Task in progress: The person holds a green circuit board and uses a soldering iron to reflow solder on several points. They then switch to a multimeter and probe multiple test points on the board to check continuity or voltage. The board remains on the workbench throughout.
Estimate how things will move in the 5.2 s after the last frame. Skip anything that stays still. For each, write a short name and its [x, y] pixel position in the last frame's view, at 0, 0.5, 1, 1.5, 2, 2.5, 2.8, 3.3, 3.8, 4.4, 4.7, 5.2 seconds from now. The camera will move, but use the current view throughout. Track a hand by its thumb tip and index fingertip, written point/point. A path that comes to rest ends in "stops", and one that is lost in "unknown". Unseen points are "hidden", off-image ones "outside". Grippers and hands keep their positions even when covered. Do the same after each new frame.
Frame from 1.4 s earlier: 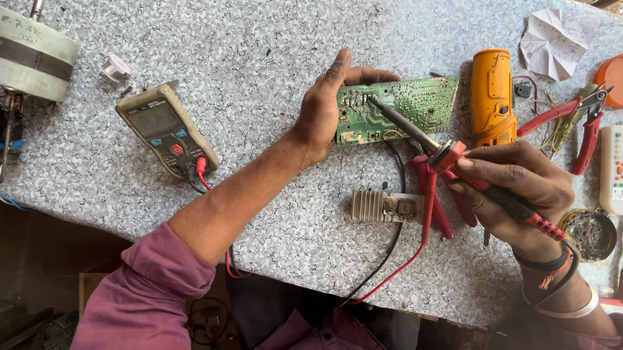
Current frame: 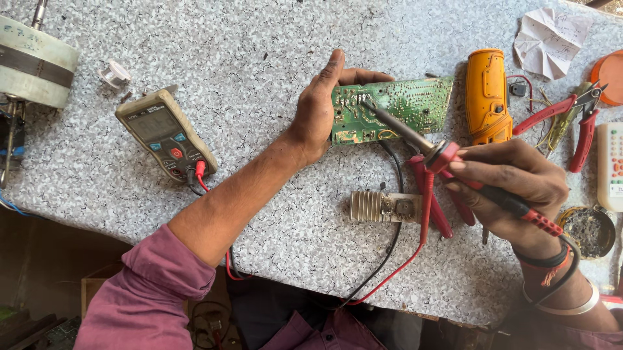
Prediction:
left hand: [335, 52]/[389, 81] [341, 58]/[391, 85] [339, 55]/[388, 83] [343, 58]/[392, 87] [346, 59]/[393, 90] [346, 57]/[393, 88] [345, 57]/[392, 90] [334, 49]/[395, 89] [325, 45]/[393, 88] [334, 51]/[393, 90] [344, 56]/[394, 90] [346, 58]/[395, 91]

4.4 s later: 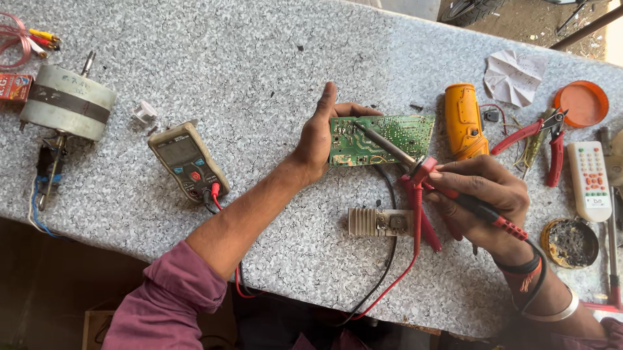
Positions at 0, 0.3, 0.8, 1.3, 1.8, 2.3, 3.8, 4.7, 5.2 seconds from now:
right hand: [430, 197]/[436, 175] [431, 198]/[435, 175] [432, 193]/[440, 168] [438, 190]/[447, 165] [444, 194]/[448, 170] [443, 194]/[446, 174] [443, 196]/[446, 175] [442, 199]/[444, 176] [434, 205]/[437, 183]

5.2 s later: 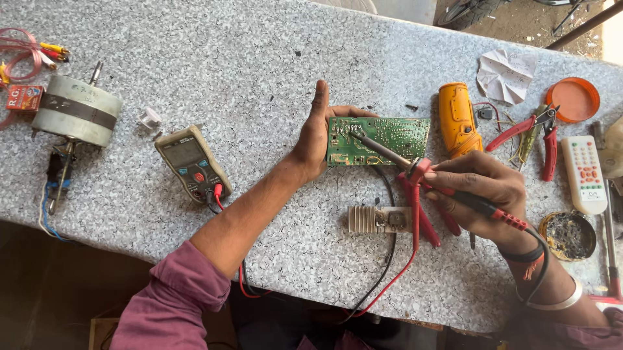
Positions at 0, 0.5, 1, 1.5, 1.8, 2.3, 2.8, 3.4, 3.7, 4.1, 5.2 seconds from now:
left hand: [317, 84]/[376, 119] [317, 84]/[375, 118] [318, 86]/[376, 119] [318, 85]/[376, 120] [319, 87]/[374, 120] [319, 90]/[342, 131] [334, 91]/[368, 117] [338, 101]/[368, 119] [333, 94]/[368, 118] stops

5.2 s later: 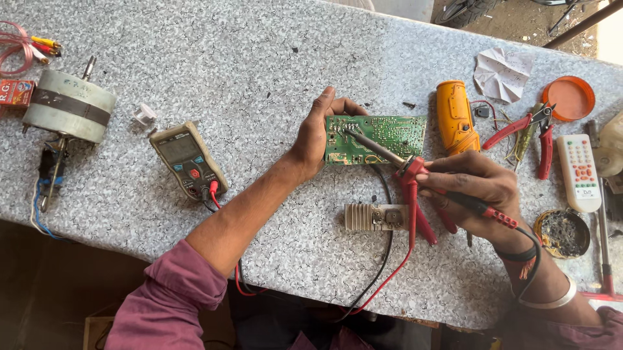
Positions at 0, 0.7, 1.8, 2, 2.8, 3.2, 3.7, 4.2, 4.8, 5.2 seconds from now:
right hand: [427, 196]/[424, 177] [427, 198]/[424, 178] [428, 200]/[423, 180] [427, 198]/[422, 180] [425, 197]/[425, 175] [429, 185]/[433, 160] [424, 194]/[427, 171] [425, 194]/[430, 171] [427, 191]/[429, 166] [425, 190]/[428, 165]

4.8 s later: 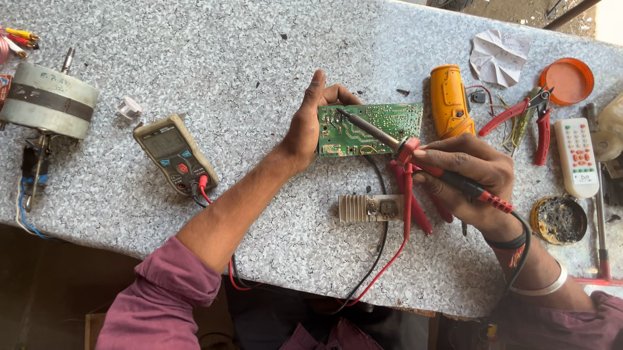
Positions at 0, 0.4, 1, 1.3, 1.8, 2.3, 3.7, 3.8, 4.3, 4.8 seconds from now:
red and black soldering iron: [422, 159] [423, 160] [454, 166] [486, 170] [478, 171] [455, 173] [452, 175] [450, 178] [442, 181] [445, 180]
right hand: [419, 178]/[421, 153] [418, 178]/[420, 152] [434, 183]/[435, 159] [444, 179]/[453, 159] [443, 179]/[452, 160] [439, 176]/[447, 159] [443, 183]/[446, 166] [441, 190]/[442, 172] [431, 187]/[433, 175] [433, 188]/[436, 173]

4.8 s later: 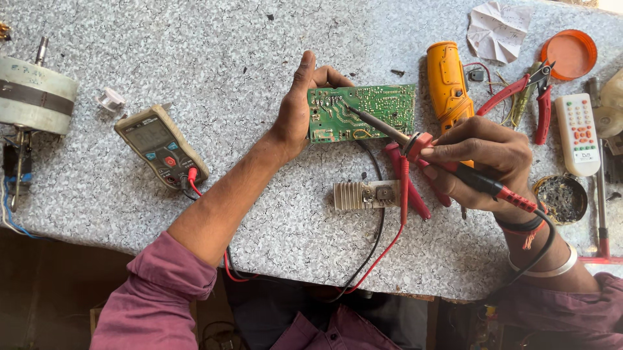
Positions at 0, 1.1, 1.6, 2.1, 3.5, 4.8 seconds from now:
green circuit board: [361, 113] [365, 119] [365, 133] [364, 139] [346, 167] [346, 167]
red and black soldering iron: [438, 158] [537, 156] outside outside outside outside
red multimeter probe: [404, 189] [404, 189] [404, 189] [404, 189] [432, 201] [411, 105]
black multimeter probe: [365, 148] [365, 148] [365, 148] [365, 148] [371, 173] [372, 174]
left hand: [305, 56]/[351, 90] [305, 59]/[346, 94] [298, 69]/[337, 98] [325, 106]/[316, 97] [371, 186]/[386, 161] [372, 193]/[370, 192]
right hand: [427, 169]/[430, 153] [522, 156]/[524, 145] outside outside [439, 242]/[438, 232] [381, 176]/[397, 139]

